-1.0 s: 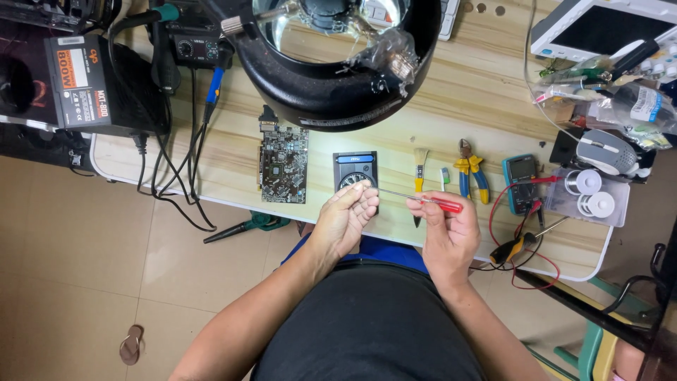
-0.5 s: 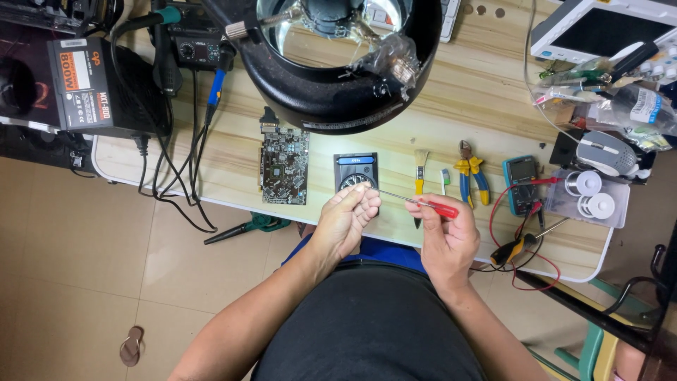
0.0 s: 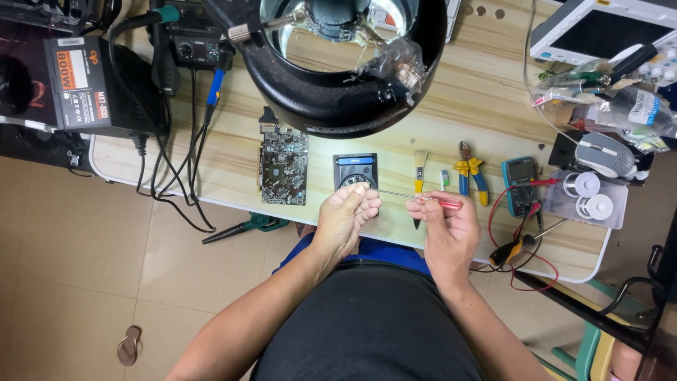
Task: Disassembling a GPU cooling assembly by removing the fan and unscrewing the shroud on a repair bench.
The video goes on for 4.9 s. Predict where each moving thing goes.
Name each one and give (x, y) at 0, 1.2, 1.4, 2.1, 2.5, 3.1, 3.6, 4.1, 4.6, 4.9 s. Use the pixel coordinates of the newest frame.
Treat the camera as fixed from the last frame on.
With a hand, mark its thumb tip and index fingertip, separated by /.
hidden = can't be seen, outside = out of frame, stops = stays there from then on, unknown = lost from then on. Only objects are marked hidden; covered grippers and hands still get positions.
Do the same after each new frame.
red-handled screwdriver: (429, 200) (428, 197) (430, 195) (431, 197) (434, 196) (415, 189) (396, 179) (386, 175) stops
left hand: (362, 187)/(368, 185) (357, 181)/(364, 178) (359, 181)/(366, 178) (363, 187)/(366, 176) (365, 200)/(363, 189) (370, 227)/(365, 187) (363, 218)/(366, 188) stops
right hand: (431, 201)/(431, 193) (430, 198)/(429, 189) (435, 196)/(432, 188) (438, 199)/(436, 188) (442, 197)/(440, 188) (417, 190)/(419, 181) (395, 182)/(399, 171) (385, 178)/(389, 168) stops

